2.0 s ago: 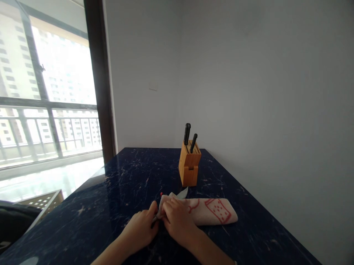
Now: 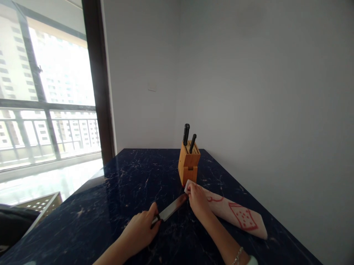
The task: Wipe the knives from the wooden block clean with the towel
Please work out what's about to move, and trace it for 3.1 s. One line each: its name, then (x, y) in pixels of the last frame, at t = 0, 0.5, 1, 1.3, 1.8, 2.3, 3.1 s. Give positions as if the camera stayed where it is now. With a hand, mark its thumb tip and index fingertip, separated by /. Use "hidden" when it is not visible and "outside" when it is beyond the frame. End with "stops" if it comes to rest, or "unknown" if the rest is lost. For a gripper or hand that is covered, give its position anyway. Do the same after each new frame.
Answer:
white towel with red pattern: (226, 209) (229, 211) (213, 221) (215, 226) (215, 230) (215, 230) (227, 229)
right hand: (193, 195)/(187, 192) (195, 194)/(191, 190) (173, 217)/(167, 215) (172, 212)/(167, 212) (166, 217)/(162, 218) (169, 213)/(165, 215) (188, 197)/(182, 197)

